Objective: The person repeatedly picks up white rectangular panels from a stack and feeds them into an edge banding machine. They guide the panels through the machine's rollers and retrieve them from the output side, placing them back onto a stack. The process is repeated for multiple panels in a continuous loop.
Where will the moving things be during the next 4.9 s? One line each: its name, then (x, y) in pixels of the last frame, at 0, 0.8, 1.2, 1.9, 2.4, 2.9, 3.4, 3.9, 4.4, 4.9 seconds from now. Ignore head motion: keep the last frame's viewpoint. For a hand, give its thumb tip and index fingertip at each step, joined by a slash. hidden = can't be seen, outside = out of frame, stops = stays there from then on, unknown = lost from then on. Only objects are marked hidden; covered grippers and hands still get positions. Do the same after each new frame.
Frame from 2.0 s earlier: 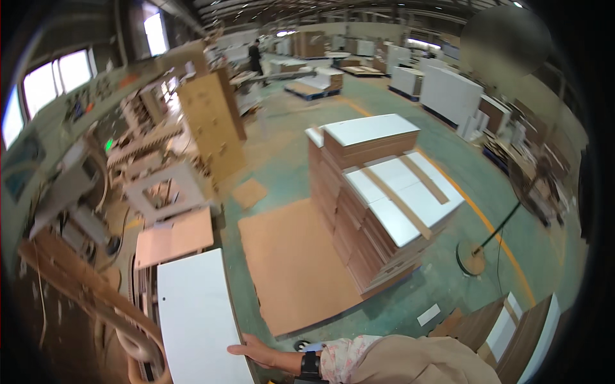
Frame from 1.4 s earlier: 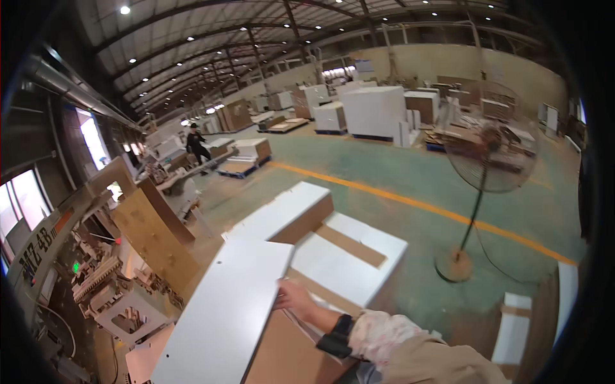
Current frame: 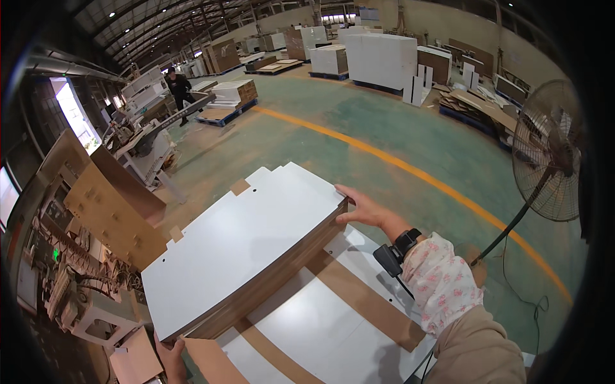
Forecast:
white rectangular panel: (240, 250) (255, 237) (251, 239) (253, 238) (286, 241) hidden hidden hidden hidden hidden
left hand: (182, 340)/(162, 324) (192, 334)/(173, 323) (192, 332)/(176, 321) (197, 331)/(186, 325) (207, 341)/(193, 327) outside unknown
right hand: (338, 221)/(337, 187) (338, 210)/(339, 188) (335, 206)/(336, 189) (336, 205)/(339, 192) (408, 295)/(411, 275) unknown

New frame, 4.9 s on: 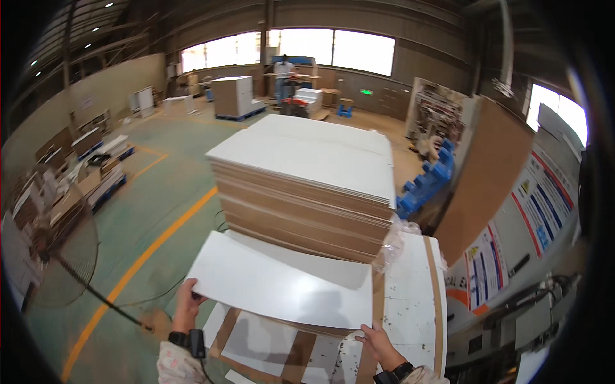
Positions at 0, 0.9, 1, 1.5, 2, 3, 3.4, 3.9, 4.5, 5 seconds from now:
white rectangular panel: (281, 286) (473, 383) outside hidden hidden hidden hidden hidden hidden hidden
left hand: (193, 279)/(197, 278) outside/(409, 378) outside outside (511, 383)/outside (516, 373)/(514, 373) (501, 382)/(496, 381) outside outside outside
right hand: (362, 326)/(362, 319) outside unknown

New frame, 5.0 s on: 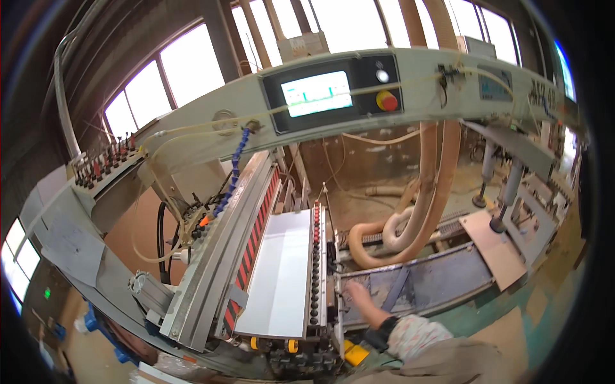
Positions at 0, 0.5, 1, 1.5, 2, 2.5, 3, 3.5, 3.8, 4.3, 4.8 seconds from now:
white rectangular panel: (280, 274) (280, 274) (280, 270) (277, 268) (266, 256) (266, 249) (283, 249) hidden hidden hidden hidden
white rectangular panel: hidden hidden hidden hidden (274, 269) (270, 270) (328, 264) (460, 288) (518, 348) hidden hidden
left hand: outside (307, 312)/(295, 297) (300, 277)/(289, 268) (294, 273)/(285, 267) (278, 254)/(277, 244) (277, 249)/(276, 248) (292, 267)/(292, 265) (323, 274)/(324, 265) (404, 355)/(414, 341) (535, 352)/(534, 351) unknown
right hand: (345, 284)/(341, 289) (382, 298)/(375, 306) (385, 322)/(377, 328) (309, 284)/(299, 289) (299, 268)/(295, 269) (289, 263)/(287, 273) (341, 277)/(336, 277) (451, 322)/(451, 314) (494, 370)/(497, 363) unknown

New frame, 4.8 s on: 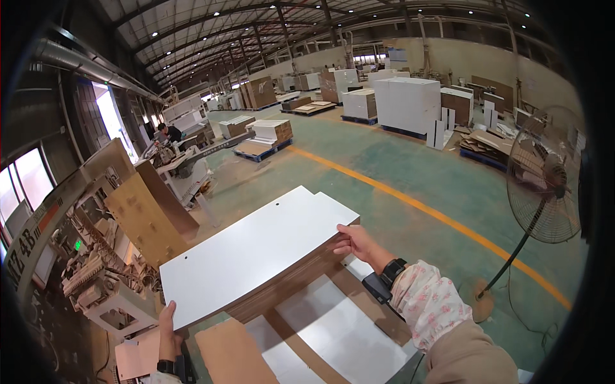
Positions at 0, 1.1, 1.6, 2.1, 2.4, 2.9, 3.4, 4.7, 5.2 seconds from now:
white rectangular panel: (252, 252) (290, 234) (290, 235) (288, 236) (288, 237) (285, 235) (307, 225) hidden hidden
left hand: (172, 303)/(179, 301) (228, 306)/(206, 291) (228, 309)/(205, 295) (224, 304)/(211, 297) (222, 307)/(209, 299) (221, 300)/(210, 296) (253, 332)/(258, 329) unknown
right hand: (340, 225)/(333, 233) (353, 223)/(353, 209) (351, 230)/(355, 212) (353, 224)/(355, 212) (353, 226)/(357, 216) (348, 217)/(350, 213) (427, 338)/(427, 332) unknown

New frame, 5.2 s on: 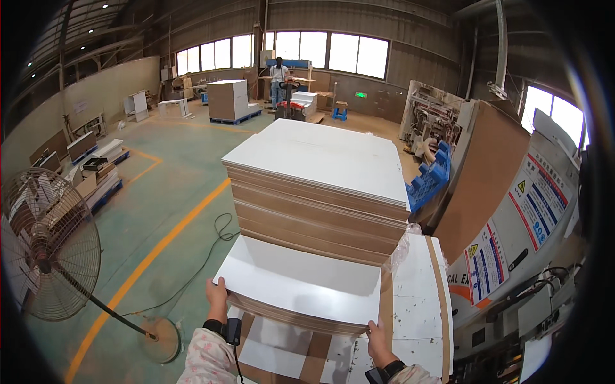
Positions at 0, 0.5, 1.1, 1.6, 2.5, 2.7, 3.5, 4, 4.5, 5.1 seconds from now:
white rectangular panel: (300, 283) (303, 287) (352, 300) (426, 347) hidden hidden hidden hidden hidden hidden
left hand: (221, 279)/(217, 280) (213, 281)/(212, 284) (209, 333)/(219, 334) (357, 367)/(360, 369) (505, 375)/(501, 378) (510, 369)/(506, 371) (521, 365)/(518, 362) (521, 368)/(518, 363) (505, 379)/(507, 369) (484, 381)/(482, 380)
right hand: (370, 324)/(372, 315) (372, 323)/(373, 314) (349, 335)/(338, 328) (404, 373)/(393, 369) unknown

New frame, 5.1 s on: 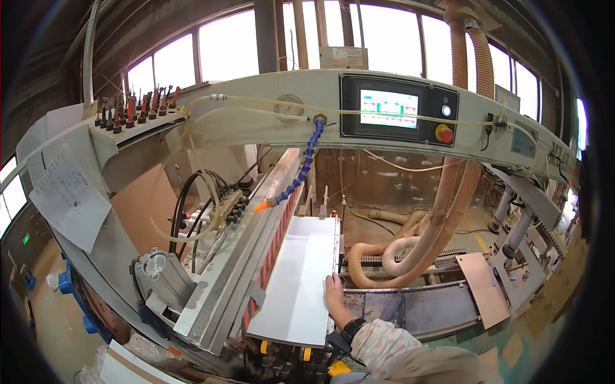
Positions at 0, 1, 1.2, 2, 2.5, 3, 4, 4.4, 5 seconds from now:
white rectangular panel: hidden hidden hidden hidden hidden (278, 277) (300, 285) (387, 297) (506, 350)
white rectangular panel: (298, 278) (295, 277) (298, 275) (316, 268) (317, 267) (318, 256) (328, 256) (338, 241) hidden
left hand: outside/(282, 383) outside outside/(320, 380) (323, 288)/(306, 287) (319, 284)/(308, 283) (309, 262)/(308, 255) (320, 275)/(323, 271) (323, 284)/(325, 280) (430, 373)/(429, 364)
right hand: (329, 277)/(335, 272) (322, 280)/(330, 274) (320, 282)/(326, 276) (396, 322)/(388, 326) (360, 320)/(351, 324) (323, 286)/(315, 284) (335, 278)/(328, 280) (420, 311)/(413, 309) (498, 378)/(497, 372)

